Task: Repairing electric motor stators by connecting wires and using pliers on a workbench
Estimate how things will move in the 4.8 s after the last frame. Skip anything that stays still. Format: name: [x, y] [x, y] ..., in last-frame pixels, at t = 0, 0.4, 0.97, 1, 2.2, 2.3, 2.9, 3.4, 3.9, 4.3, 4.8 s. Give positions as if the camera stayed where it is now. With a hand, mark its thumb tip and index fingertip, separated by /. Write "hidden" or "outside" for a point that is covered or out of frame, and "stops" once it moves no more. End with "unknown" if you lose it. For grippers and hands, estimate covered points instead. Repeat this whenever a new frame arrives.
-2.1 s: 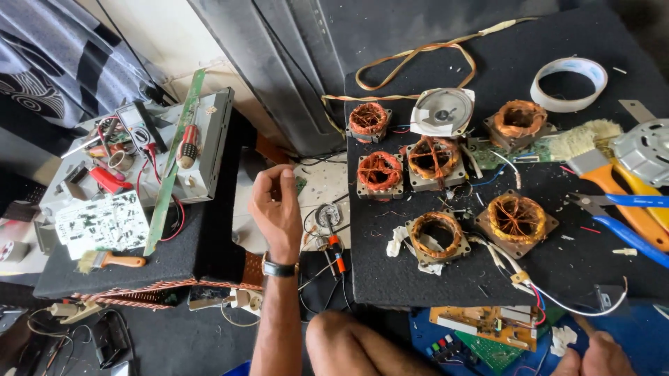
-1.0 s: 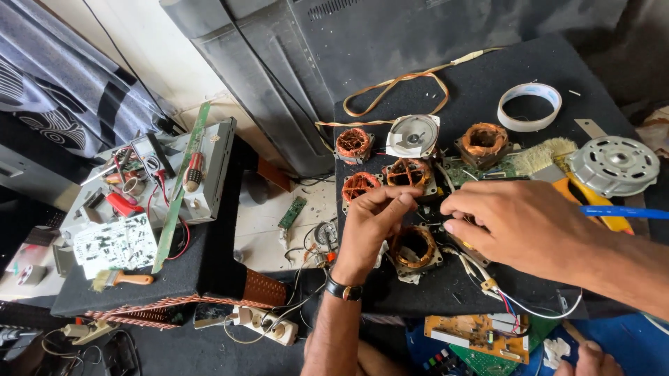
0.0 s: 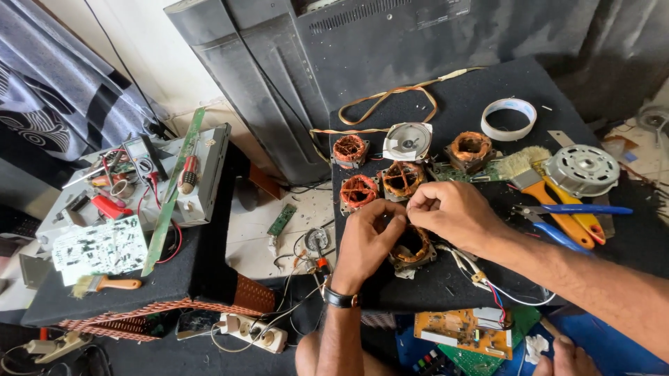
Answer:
left hand: [407, 219]/[410, 213] [396, 215]/[398, 215] [389, 207]/[393, 210] [389, 207]/[393, 211] [398, 214]/[403, 218] [396, 217]/[396, 215] [397, 220]/[405, 222] [400, 230]/[409, 224] [404, 239]/[408, 225] [414, 231]/[416, 222] [414, 240]/[413, 234]
right hand: [399, 209]/[413, 221] [401, 212]/[414, 222] [408, 222]/[416, 228] [406, 222]/[416, 229] [403, 211]/[411, 228] [403, 216]/[409, 232] [407, 197]/[406, 209] [402, 182]/[405, 192] [409, 197]/[409, 204] [403, 204]/[399, 208] [402, 198]/[397, 202]

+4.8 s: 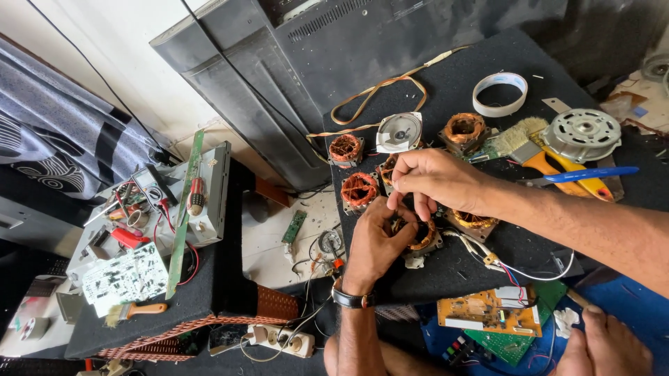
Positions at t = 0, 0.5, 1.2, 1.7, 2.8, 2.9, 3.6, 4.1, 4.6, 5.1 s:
left hand: [415, 228]/[414, 222] [421, 228]/[418, 227] [413, 233]/[411, 226] [403, 222]/[405, 215] [400, 215]/[399, 208] [400, 214]/[399, 209] [393, 215]/[395, 210] [391, 215]/[392, 210] [391, 218]/[391, 211] [380, 212]/[380, 205]
right hand: [394, 189]/[391, 194] [394, 191]/[394, 193] [375, 188]/[379, 194] [385, 176]/[389, 180] [410, 217]/[414, 220] [409, 223]/[412, 221] [409, 215]/[411, 219] [411, 224]/[412, 221] [406, 219]/[410, 222] [402, 213]/[409, 218]

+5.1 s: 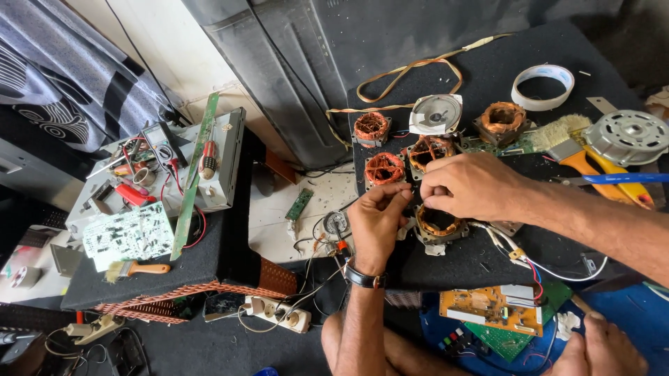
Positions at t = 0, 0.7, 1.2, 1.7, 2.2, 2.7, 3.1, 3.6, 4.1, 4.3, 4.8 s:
thin copper wire: [416, 189] [427, 188] [419, 197] [412, 201] [420, 191] [427, 188] [433, 192] [427, 195] [422, 202] [438, 200] [420, 186]
left hand: [407, 192]/[407, 185] [428, 196]/[427, 191] [429, 198]/[424, 194] [420, 200]/[425, 198] [423, 199]/[424, 196] [425, 196]/[433, 198] [427, 200]/[437, 199] [426, 200]/[431, 205] [428, 199]/[426, 208] [426, 196]/[425, 203] [432, 207]/[426, 214]
right hand: [428, 196]/[434, 202] [425, 188]/[427, 194] [420, 185]/[417, 191] [418, 182]/[418, 200] [426, 172]/[423, 196] [431, 178]/[431, 205] [438, 179]/[446, 211] [431, 188]/[446, 219] [424, 199]/[446, 228] [450, 202]/[485, 224] [415, 164]/[432, 180]

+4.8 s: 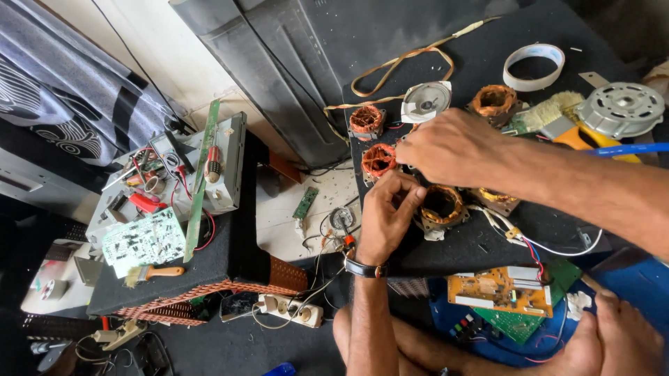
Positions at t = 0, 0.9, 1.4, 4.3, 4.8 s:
thin copper wire: [410, 173] [404, 179] hidden [427, 198] [426, 188]
left hand: [423, 193]/[418, 201] [418, 203]/[416, 196] [419, 200]/[412, 205] [412, 202]/[408, 208] [414, 203]/[412, 209]
right hand: [403, 153]/[422, 167] [383, 154]/[398, 166] [369, 205]/[385, 209] unknown

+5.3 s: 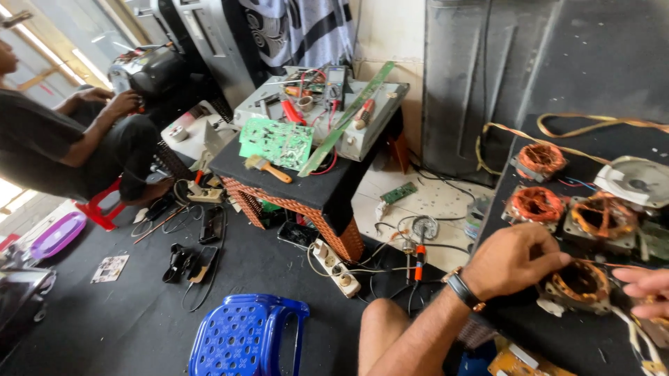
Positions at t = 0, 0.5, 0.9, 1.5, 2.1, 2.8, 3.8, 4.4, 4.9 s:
thin copper wire: [598, 263] [599, 300] [605, 300] [649, 329] [633, 344] [616, 344] hidden hidden hidden
left hand: [569, 258]/[552, 261] [575, 262]/[559, 268] [580, 261]/[565, 263] [623, 289]/[613, 290] [619, 316]/[603, 303] [606, 313]/[592, 297] [595, 309]/[584, 298] [596, 300]/[584, 290] [609, 304]/[594, 292]
right hand: outside/[640, 293] [630, 346]/outside [631, 350]/outside outside/[644, 356] outside/[630, 368] outside/[634, 371] outside outside outside

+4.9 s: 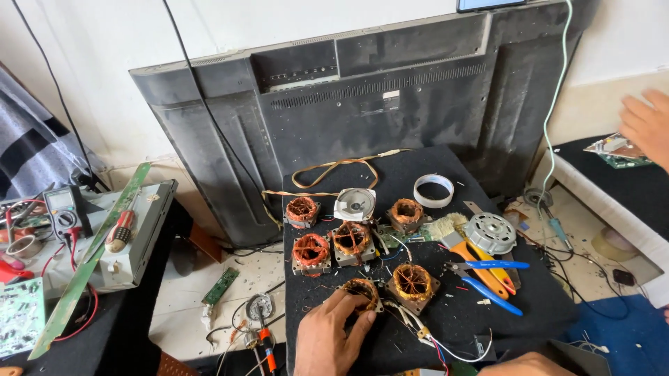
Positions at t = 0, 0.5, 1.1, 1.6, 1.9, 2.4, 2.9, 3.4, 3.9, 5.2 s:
thin copper wire: hidden [368, 326] [388, 308] [379, 300] [375, 299] [373, 322] [382, 323] [385, 329] [383, 305] [381, 309]
left hand: [374, 309]/[367, 303] [375, 312]/[368, 306] [378, 319]/[371, 311] [380, 322]/[371, 310] [380, 323]/[368, 307] [383, 336]/[382, 330] [376, 333]/[380, 332] [382, 343]/[384, 339] [363, 317]/[367, 312] [369, 310]/[375, 309]
right hand: [554, 149]/[548, 145] [424, 323]/[424, 324] [397, 324]/[398, 320] [394, 312]/[396, 322] [391, 313]/[390, 322] [388, 323]/[390, 331] [388, 331]/[394, 336] [393, 325]/[395, 334] [399, 306]/[405, 315] [395, 304]/[403, 323]

